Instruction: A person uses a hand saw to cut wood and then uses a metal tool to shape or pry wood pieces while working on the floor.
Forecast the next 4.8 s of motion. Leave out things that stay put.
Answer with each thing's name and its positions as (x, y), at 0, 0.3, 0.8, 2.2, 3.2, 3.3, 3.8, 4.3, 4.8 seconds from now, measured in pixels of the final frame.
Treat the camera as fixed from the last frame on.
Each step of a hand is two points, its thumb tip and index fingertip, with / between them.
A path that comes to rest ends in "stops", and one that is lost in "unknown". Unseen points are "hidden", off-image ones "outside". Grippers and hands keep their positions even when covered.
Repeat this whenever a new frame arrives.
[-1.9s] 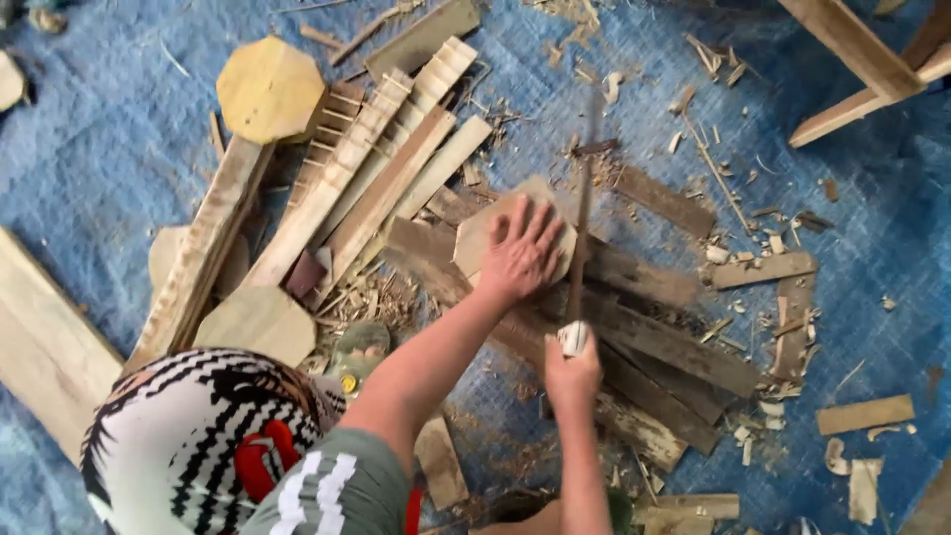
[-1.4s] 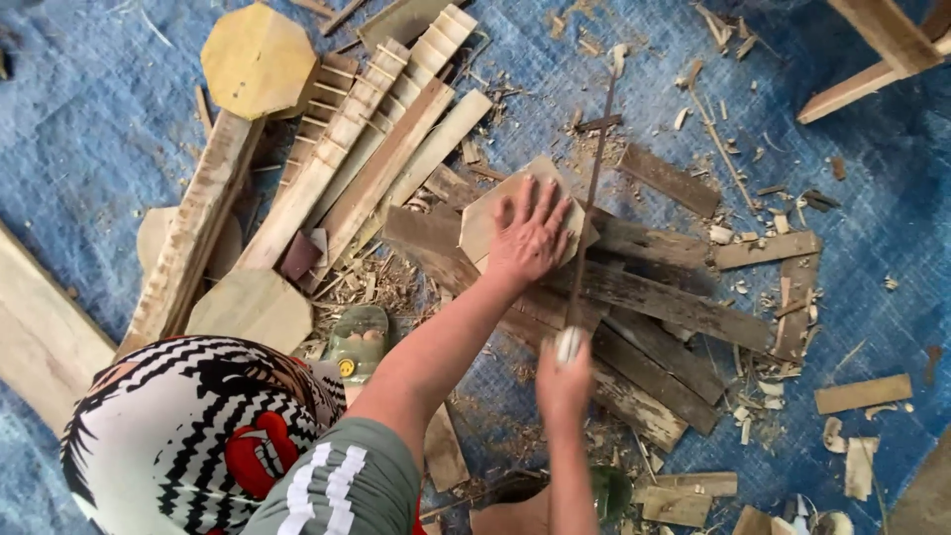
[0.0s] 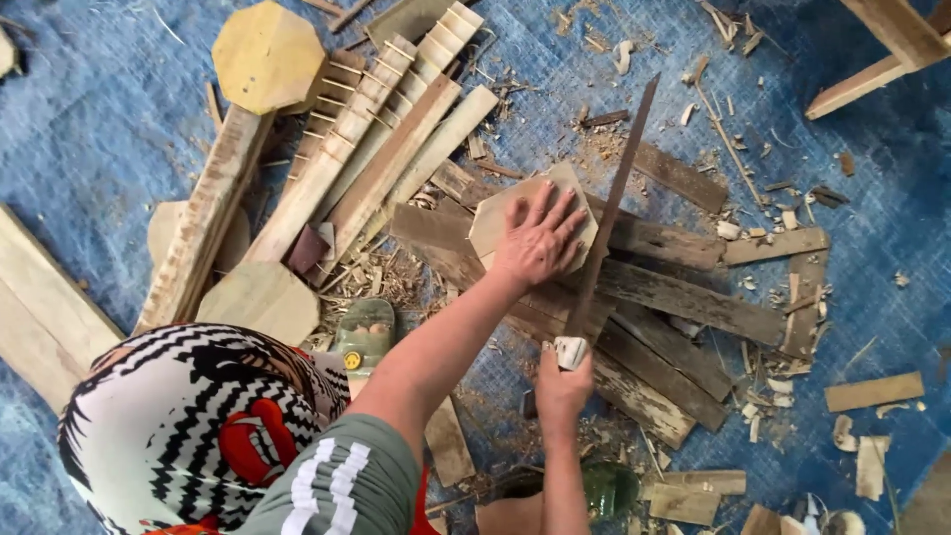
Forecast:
octagonal wooden board: (533, 224) (538, 224) (540, 226) (539, 221) (544, 204) stops
hand saw: (605, 230) (601, 261) (603, 263) (607, 249) (612, 242) (607, 257) (599, 292) (606, 241) (605, 224)
left hand: (579, 243)/(583, 211) (580, 243)/(583, 208) (505, 176)/(482, 149) (517, 190)/(498, 186) (594, 207)/(582, 171) stops
right hand: (548, 344)/(583, 342) (546, 379)/(555, 378) (558, 373)/(564, 370) (566, 366)/(576, 354) (569, 375)/(584, 361) (567, 390)/(590, 377) (569, 435)/(595, 413) (572, 377)/(584, 366) (574, 364)/(590, 356)

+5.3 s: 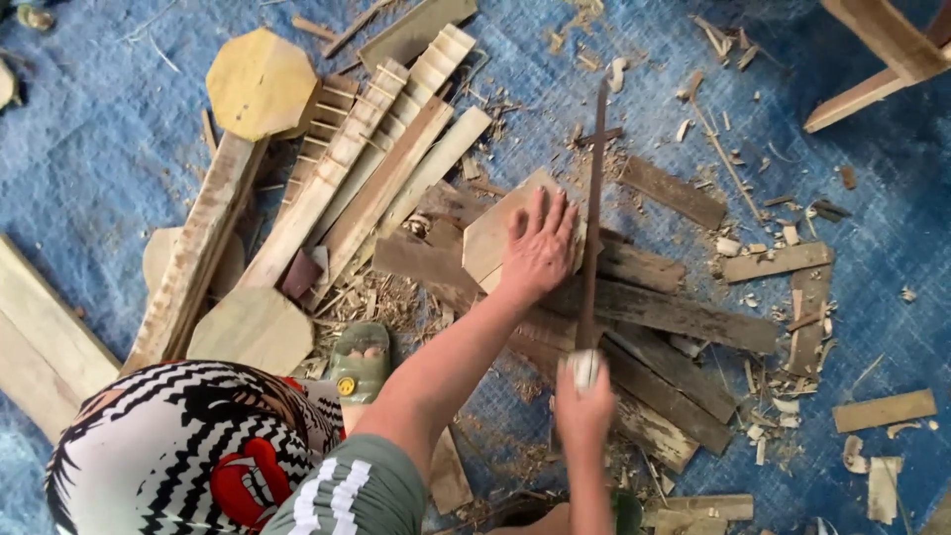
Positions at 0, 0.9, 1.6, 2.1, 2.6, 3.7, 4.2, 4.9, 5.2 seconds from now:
octagonal wooden board: (523, 232) (526, 231) (525, 232) (528, 229) (533, 228) (526, 212) (529, 233) (515, 262) (515, 258)
hand saw: (591, 238) (594, 227) (587, 265) (587, 268) (586, 289) (582, 282) (591, 250) (579, 255) (575, 289)
left hand: (577, 239)/(569, 202) (577, 239)/(571, 205) (576, 239)/(571, 205) (580, 234)/(574, 202) (513, 221)/(488, 184) (563, 229)/(549, 190) (564, 258)/(555, 213) (560, 264)/(548, 222) (562, 265)/(551, 222)
right hand: (563, 375)/(591, 362) (562, 369)/(586, 359) (553, 405)/(585, 393) (551, 402)/(575, 392) (557, 421)/(586, 400) (544, 413)/(577, 403) (544, 371)/(573, 360) (541, 390)/(568, 375) (546, 422)/(576, 406)

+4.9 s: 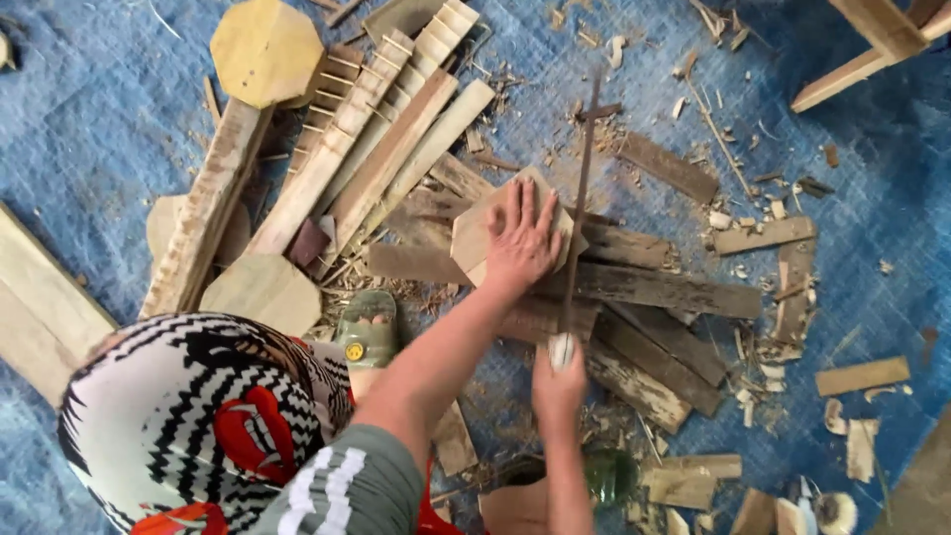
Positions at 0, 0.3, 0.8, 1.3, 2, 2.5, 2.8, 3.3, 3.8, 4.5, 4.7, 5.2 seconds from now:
octagonal wooden board: (514, 230) (514, 227) (514, 222) (515, 226) (519, 225) (520, 213) (515, 205) (534, 216) (547, 226) (873, 315) (887, 363) (888, 341)
hand saw: (578, 223) (575, 257) (573, 263) (591, 219) (583, 204) (579, 213) (583, 229) (719, 332) (770, 378) (774, 368) stops
left hand: (559, 232)/(547, 189) (561, 233)/(550, 189) (559, 230)/(553, 191) (565, 235)/(564, 198) (562, 229)/(558, 191) (563, 227)/(557, 190) (561, 224)/(556, 190) (553, 226)/(532, 183) (531, 230)/(499, 191) (766, 294)/(788, 247) (731, 305)/(864, 277) (769, 393)/(915, 398)
right hand: (542, 357)/(569, 342) (547, 388)/(577, 373) (544, 391)/(576, 383) (545, 344)/(568, 337) (549, 333)/(579, 322) (551, 349)/(580, 336) (547, 364)/(563, 358) (659, 398)/(700, 388) (649, 380)/(674, 380) (935, 427)/outside (940, 458)/outside outside/(921, 366)

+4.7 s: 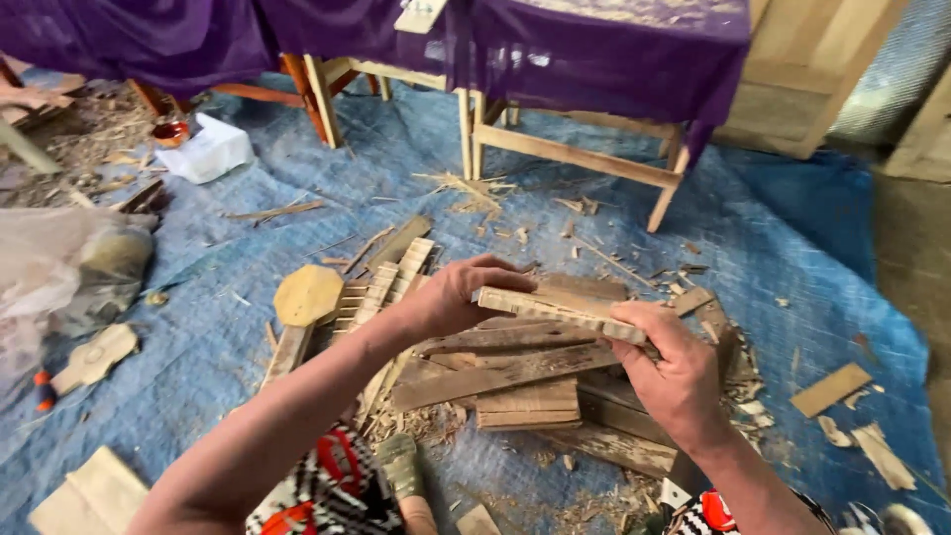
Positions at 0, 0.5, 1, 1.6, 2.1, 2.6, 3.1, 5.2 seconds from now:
octagonal wooden board: (559, 309) (535, 296) (558, 294) (546, 341) (518, 383) (487, 381) (494, 407) (495, 434)
hand saw: (687, 473) (687, 473) (687, 473) (687, 473) (687, 473) (687, 473) (841, 450) (663, 394)
curved sickle with wooden handle: hidden hidden hidden hidden hidden outside (634, 498) (634, 498)
left hand: (502, 316)/(533, 282) (489, 325)/(508, 298) (518, 326)/(542, 312) (531, 349)/(532, 325) (497, 377)/(496, 353) (482, 372)/(472, 360) (488, 401)/(479, 389) (488, 458)/(502, 426)
right hand: (608, 340)/(613, 312) (636, 333)/(608, 314) (611, 376)/(598, 361) (607, 342)/(593, 370) (803, 396)/(801, 380) outside outside unknown

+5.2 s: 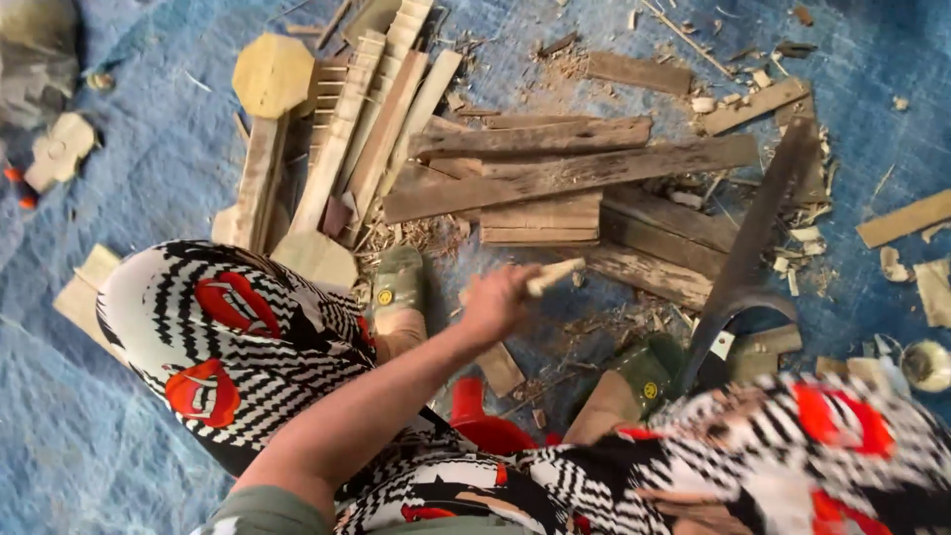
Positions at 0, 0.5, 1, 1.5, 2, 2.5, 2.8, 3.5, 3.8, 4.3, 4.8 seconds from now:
octagonal wooden board: (532, 281) (520, 326) (565, 338) (595, 323) (596, 325) (598, 329) (599, 325) (598, 316) (599, 307) (594, 319) (594, 325)
claw hammer: hidden hidden hidden (689, 351) (688, 345) (677, 344) (743, 308) (804, 273) (682, 313) (864, 334) (721, 309)
left hand: (523, 305)/(540, 273) (498, 331)/(485, 300) (542, 342)/(530, 323) (572, 315)/(560, 312) (569, 312)/(547, 309) (571, 318)/(550, 316) (572, 314)/(550, 317) (576, 307)/(551, 308) (576, 293)/(551, 298) (569, 304)/(546, 305) (575, 309)/(552, 306)

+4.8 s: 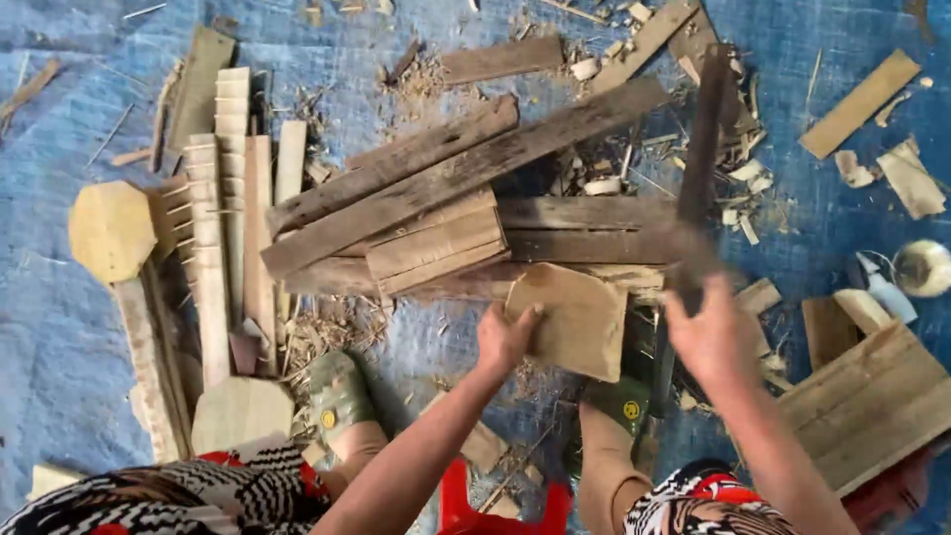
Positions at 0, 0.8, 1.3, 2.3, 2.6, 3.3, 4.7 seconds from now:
octagonal wooden board: (566, 320) (566, 310) (557, 309) (558, 314) (553, 297) (561, 301) (557, 292)
claw hammer: (691, 267) (690, 302) (692, 324) (671, 322) (651, 320) (687, 323) (672, 283)
left hand: (540, 313)/(517, 313) (533, 313)/(521, 306) (532, 369)/(541, 350) (530, 332)/(521, 323) (532, 314)/(518, 308) (538, 322)/(556, 312) (533, 321)/(563, 299)
right hand: (667, 298)/(700, 288) (661, 339)/(681, 343) (664, 380)/(675, 393) (654, 369)/(667, 388) (642, 355)/(660, 367) (664, 377)/(678, 386) (656, 316)/(684, 324)

